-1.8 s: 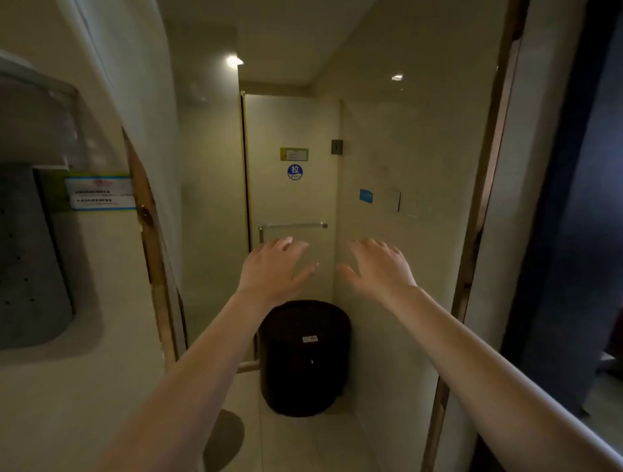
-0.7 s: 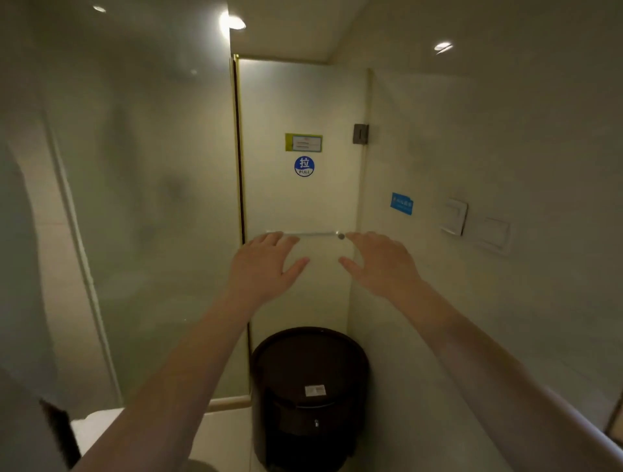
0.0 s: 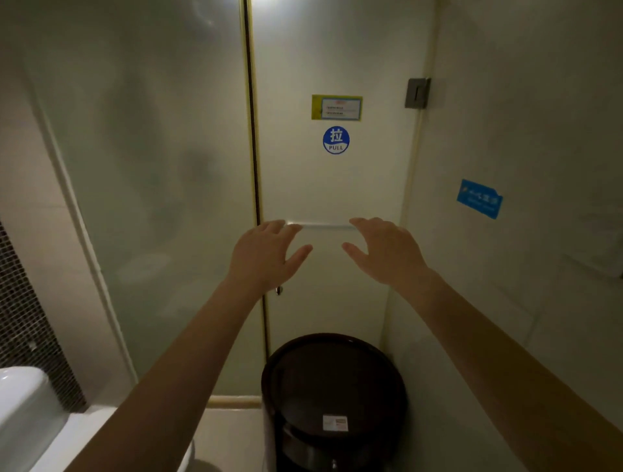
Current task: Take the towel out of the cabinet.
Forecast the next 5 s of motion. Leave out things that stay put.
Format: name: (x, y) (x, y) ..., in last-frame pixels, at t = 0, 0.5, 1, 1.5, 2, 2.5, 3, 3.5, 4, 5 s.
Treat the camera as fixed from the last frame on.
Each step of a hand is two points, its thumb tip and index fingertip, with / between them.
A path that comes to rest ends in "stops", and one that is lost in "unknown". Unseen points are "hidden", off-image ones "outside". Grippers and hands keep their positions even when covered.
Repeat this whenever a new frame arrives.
dark wooden drawer: (333, 459) (333, 459) (333, 459) (333, 459) (329, 457) (333, 458) outside outside stops
white towel: hidden hidden hidden hidden (333, 457) (333, 457) (333, 457) (333, 457) outside (334, 471)
left hand: (309, 245)/(298, 225) (309, 256)/(306, 244) (312, 355)/(308, 340) (318, 436)/(314, 420) (314, 442)/(312, 426) (313, 442)/(311, 425) (312, 446)/(310, 428) (313, 448)/(310, 428) (319, 458)/(308, 450) (324, 463)/(315, 469)
right hand: (343, 241)/(353, 217) (329, 259)/(339, 245) (345, 356)/(352, 346) (342, 443)/(348, 438) (334, 459)/(335, 470) (333, 464)/outside outside outside (347, 463)/(365, 450) (342, 468)/(350, 463)

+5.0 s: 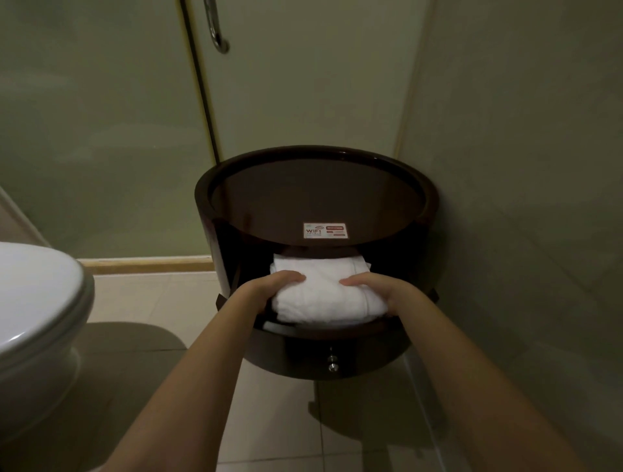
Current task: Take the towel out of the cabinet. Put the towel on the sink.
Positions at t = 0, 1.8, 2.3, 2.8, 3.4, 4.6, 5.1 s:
dark wooden drawer: (327, 346) (327, 346) (327, 346) (327, 346) (327, 346) (324, 335) (317, 310)
white towel: (325, 289) (336, 238) (331, 138) (318, 151) (317, 189) stops
folded white towel stack: hidden (326, 296) (318, 220) (311, 212) (317, 238) (315, 231) (315, 231)
left hand: (307, 275)/(291, 291) (265, 218)/(268, 226) (298, 122)/(294, 139) (291, 151)/(285, 145) (296, 186)/(284, 183) (282, 244)/(270, 227) (282, 246)/(272, 225)
right hand: (340, 283)/(351, 284) (361, 227)/(367, 246) (363, 136)/(364, 142) (335, 155)/(339, 150) (337, 194)/(349, 187) (326, 344)/(337, 308) (323, 305)/(337, 268)

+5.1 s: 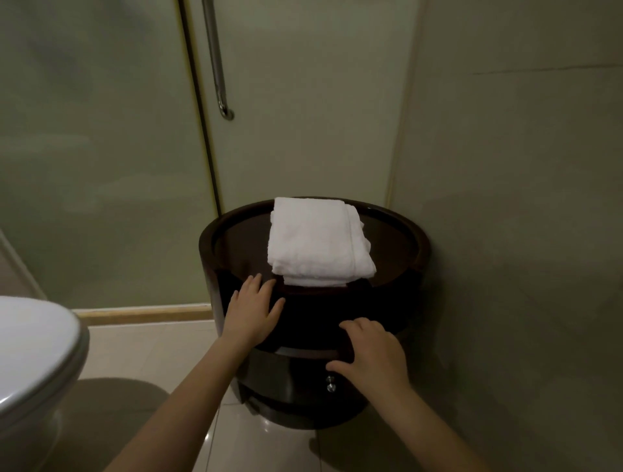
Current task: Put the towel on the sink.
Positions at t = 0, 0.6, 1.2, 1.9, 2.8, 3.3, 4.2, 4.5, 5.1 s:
dark wooden drawer: (316, 362) (314, 328) (316, 328) (316, 328) (316, 328) (316, 328) hidden hidden hidden
white towel: (317, 238) (317, 238) (317, 238) (320, 238) (312, 224) (314, 183) outside hidden hidden
folded white towel stack: (316, 281) (316, 281) (316, 281) (317, 283) (311, 270) (311, 238) outside outside outside
left hand: (281, 296)/(271, 276) (281, 298)/(273, 272) (264, 270)/(266, 256) (302, 229)/(294, 244) (293, 214)/(295, 226) (293, 168)/(295, 185) outside unknown
right hand: (323, 358)/(336, 318) (318, 318)/(330, 277) (324, 284)/(332, 282) (335, 223)/(346, 243) (326, 213)/(332, 219) (334, 171)/(335, 182) outside unknown

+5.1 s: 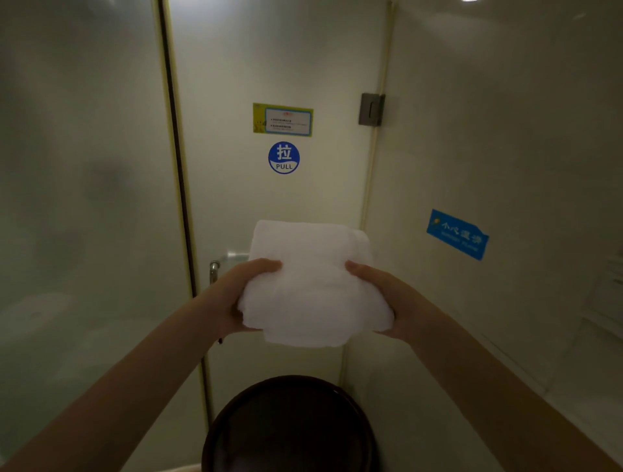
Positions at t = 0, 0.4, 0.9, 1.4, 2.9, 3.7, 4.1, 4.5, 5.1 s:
white towel: (314, 278) (320, 273) (338, 263) (376, 256) hidden hidden hidden hidden hidden
folded white towel stack: (310, 337) (321, 328) (332, 310) (351, 300) hidden hidden hidden hidden hidden
left hand: (286, 271)/(290, 274) (298, 270)/(299, 271) (315, 255)/(318, 257) (347, 237)/(356, 244) unknown
right hand: (345, 269)/(336, 273) (350, 261)/(341, 264) (365, 255)/(356, 261) (403, 253)/(403, 256) unknown

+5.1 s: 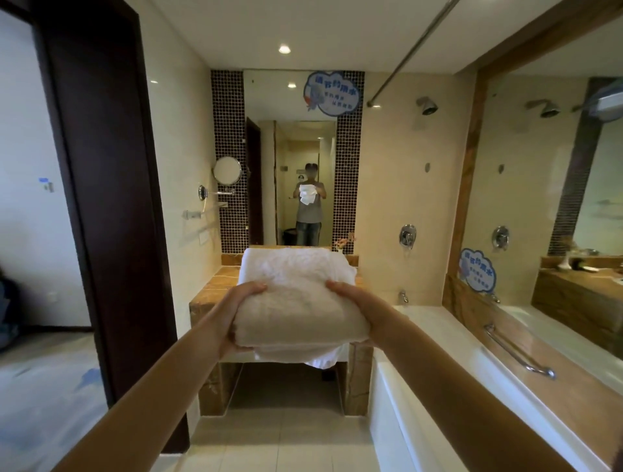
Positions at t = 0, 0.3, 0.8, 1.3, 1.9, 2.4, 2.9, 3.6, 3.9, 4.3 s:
white towel: (298, 296) (306, 280) (301, 250) (298, 234) (307, 220) (306, 217) (305, 210) (313, 206) (317, 206) (321, 210)
folded white towel stack: (299, 354) (306, 328) (300, 284) (297, 260) (306, 239) (307, 233) (304, 225) (312, 219) (317, 218) (320, 222)
left hand: (270, 287)/(264, 294) (284, 270)/(277, 279) (282, 240)/(285, 249) (284, 226)/(285, 232) (295, 214)/(295, 220) (297, 211)/(297, 217) (296, 205)/(296, 211) (306, 201)/(306, 205) (310, 202)/(311, 205) (314, 207)/(315, 210)
right hand: (322, 287)/(328, 290) (327, 270)/(331, 277) (319, 242)/(322, 254) (312, 228)/(314, 237) (316, 215)/(319, 222) (315, 212)/(318, 218) (312, 207)/(312, 211) (320, 203)/(320, 207) (324, 203)/(324, 207) (327, 208)/(327, 211)

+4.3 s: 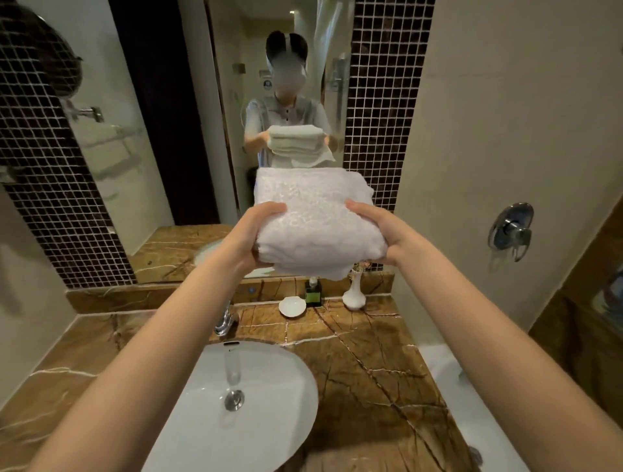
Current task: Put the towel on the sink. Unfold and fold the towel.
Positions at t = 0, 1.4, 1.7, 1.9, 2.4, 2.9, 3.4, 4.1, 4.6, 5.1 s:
white towel: (316, 216) (352, 351) (359, 341) (360, 334) (360, 335) (361, 335) (362, 338) (369, 327) (355, 304) (331, 316)
folded white towel stack: (315, 270) (378, 314) (384, 306) (385, 299) (389, 302) (392, 302) (379, 346) stops
left hand: (289, 209)/(292, 216) (333, 363)/(325, 347) (342, 347)/(333, 337) (344, 338)/(334, 330) (344, 341)/(332, 335) (345, 338)/(334, 334) (355, 314)/(349, 298) (368, 307)/(371, 302) (338, 278)/(337, 275) (286, 288)/(288, 286)
right hand: (343, 206)/(339, 211) (373, 363)/(378, 344) (375, 349)/(381, 333) (377, 337)/(381, 324) (379, 338)/(384, 326) (378, 337)/(387, 329) (382, 352)/(393, 340) (379, 350)/(385, 333) (377, 335)/(383, 328) (362, 301)/(365, 302)

